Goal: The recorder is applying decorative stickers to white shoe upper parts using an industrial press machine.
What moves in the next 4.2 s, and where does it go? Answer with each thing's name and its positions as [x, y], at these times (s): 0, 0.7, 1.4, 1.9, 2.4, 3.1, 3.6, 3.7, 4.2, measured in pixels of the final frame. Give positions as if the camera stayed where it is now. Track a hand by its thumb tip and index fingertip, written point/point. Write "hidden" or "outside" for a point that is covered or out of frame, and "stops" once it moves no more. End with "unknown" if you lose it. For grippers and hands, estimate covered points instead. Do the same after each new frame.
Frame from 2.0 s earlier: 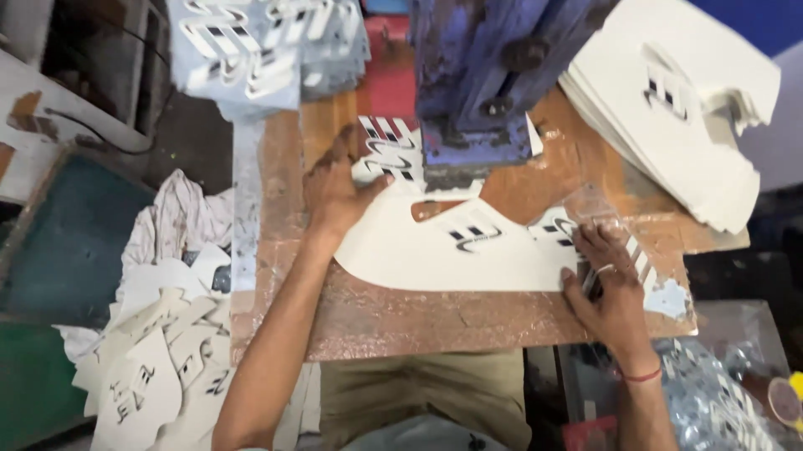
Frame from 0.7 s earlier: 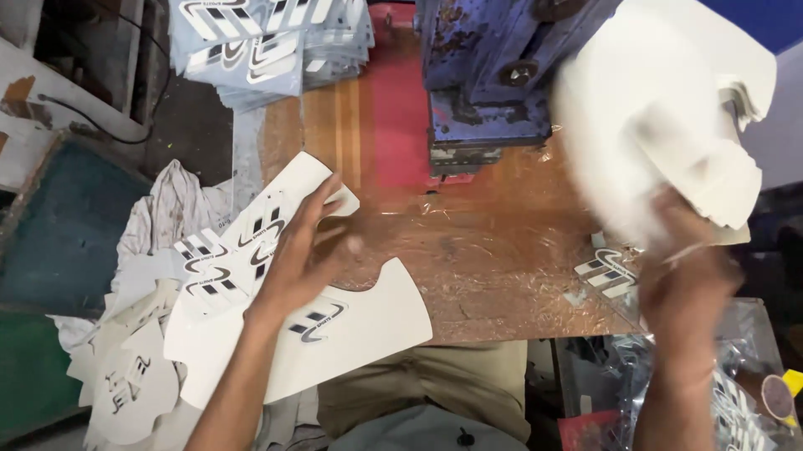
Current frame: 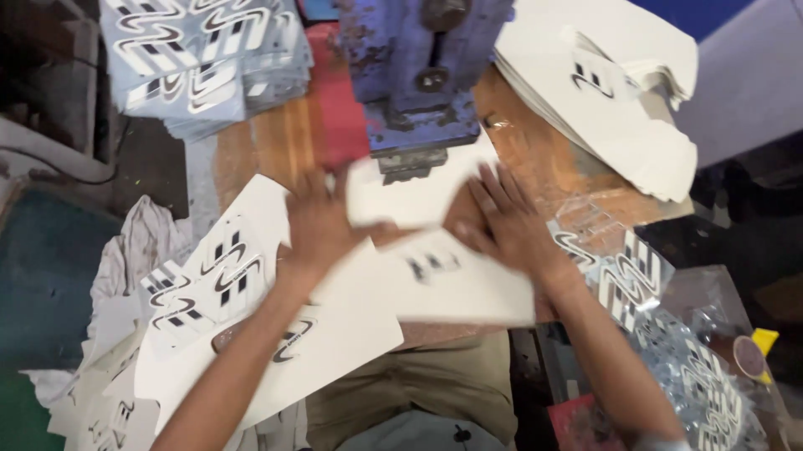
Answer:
white shoe upper: [207, 357] [207, 357] [207, 357] [207, 357] [207, 357] [207, 357] [207, 357] [207, 357] [251, 386]
white shoe upper: [370, 238] [354, 220] [353, 228] [358, 223] [357, 223] [357, 222] [355, 230] stops
clear logo sticker sheet: [203, 282] [203, 282] [203, 282] [203, 282] [203, 282] [203, 282] [221, 307] [221, 318] outside
clear logo sticker sheet: [611, 257] [598, 237] [393, 242] [454, 168] [462, 163] [464, 163] [472, 156] stops
left hand: [395, 230]/[349, 162] [394, 223]/[369, 178] [392, 244]/[377, 194] [389, 230]/[364, 186] [391, 231]/[372, 181] [382, 226]/[366, 178] [224, 293]/[184, 287] [216, 290]/[175, 288] outside
right hand: [462, 230]/[476, 181] [552, 247]/[592, 223] [453, 241]/[447, 225] [488, 151]/[487, 138] [495, 149]/[494, 130] [498, 149]/[499, 127] [479, 255]/[476, 246] [392, 265]/[385, 249] [262, 263]/[241, 234]

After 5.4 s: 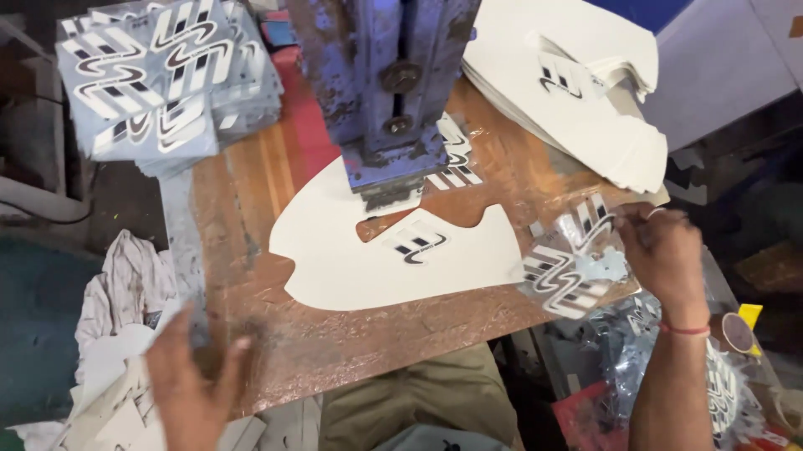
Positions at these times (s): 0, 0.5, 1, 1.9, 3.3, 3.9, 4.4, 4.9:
white shoe upper: [339, 244] [340, 236] [337, 237] [201, 331] [197, 372] stops
white shoe upper: [540, 38] [540, 38] [528, 37] [427, 263] [343, 238] stops
clear logo sticker sheet: [571, 257] [545, 234] [634, 262] [634, 262] [620, 271] [378, 255] [430, 172] [436, 171]
clear logo sticker sheet: [449, 160] [449, 160] [449, 160] [275, 254] [241, 272] stops
left hand: [233, 337]/[170, 307] [333, 203]/[293, 156] [338, 174]/[330, 163] [291, 252]/[288, 209] [382, 258]/[368, 215] [359, 249]/[361, 209] [376, 246]/[347, 198] [378, 244]/[353, 199]
right hand: [610, 222]/[610, 203] [516, 251]/[530, 224] [562, 162]/[577, 149] [490, 317]/[479, 282] [636, 301]/[660, 297] [435, 246]/[428, 222] [464, 162]/[460, 156] [468, 161]/[462, 144]

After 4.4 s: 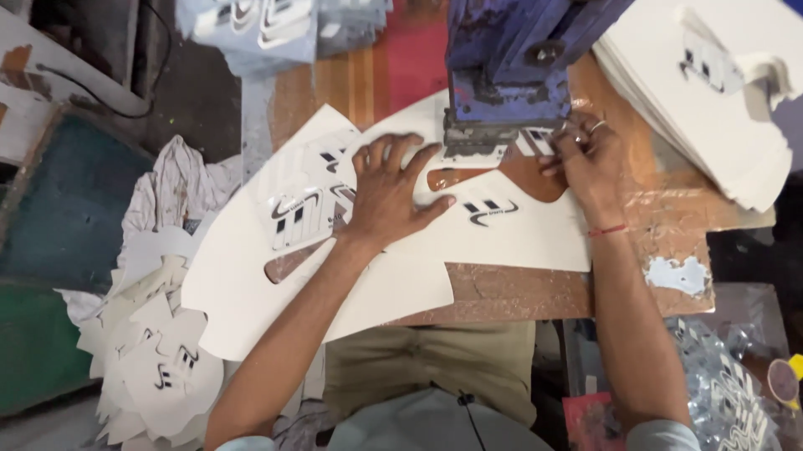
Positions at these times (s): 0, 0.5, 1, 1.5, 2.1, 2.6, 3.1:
white shoe upper: [251, 286] [251, 286] [251, 286] [258, 293] [298, 354] [309, 329] [265, 351]
clear logo sticker sheet: [307, 200] [307, 200] [307, 200] [302, 191] [360, 216] [357, 225] [552, 286]
left hand: [451, 205]/[434, 148] [454, 203]/[440, 151] [453, 204]/[439, 151] [290, 189]/[244, 146] [309, 240]/[287, 195] [311, 214]/[319, 213] [265, 303]/[216, 246]
right hand: [559, 140]/[556, 132] [566, 139]/[564, 119] [563, 140]/[559, 118] [593, 229]/[596, 219] [388, 223]/[397, 170] [366, 253]/[355, 238] [561, 289]/[564, 270]

